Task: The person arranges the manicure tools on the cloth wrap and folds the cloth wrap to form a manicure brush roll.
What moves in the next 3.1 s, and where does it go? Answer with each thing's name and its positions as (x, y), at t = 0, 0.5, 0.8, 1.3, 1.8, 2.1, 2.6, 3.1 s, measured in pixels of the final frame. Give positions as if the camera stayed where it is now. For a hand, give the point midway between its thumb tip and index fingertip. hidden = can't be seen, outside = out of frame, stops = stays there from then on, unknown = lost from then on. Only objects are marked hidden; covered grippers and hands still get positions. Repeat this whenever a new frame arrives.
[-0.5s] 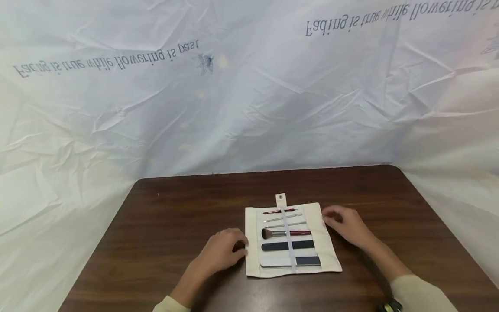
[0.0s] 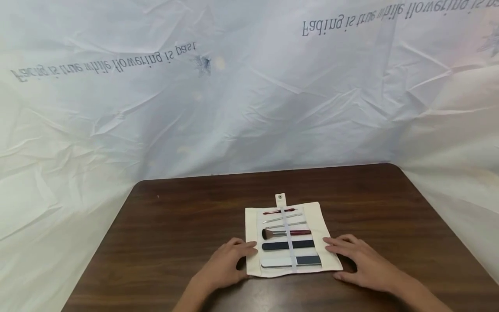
white cloth manicure tool wrap: (290, 240) (287, 230) (287, 231) (287, 230) (285, 227) stops
left hand: (256, 265) (255, 246) (251, 244) (256, 248) (251, 233) (252, 225) (284, 227) (282, 227)
right hand: (331, 264) (334, 244) (327, 234) (323, 243) (323, 219) (319, 215) (318, 215) (285, 204)

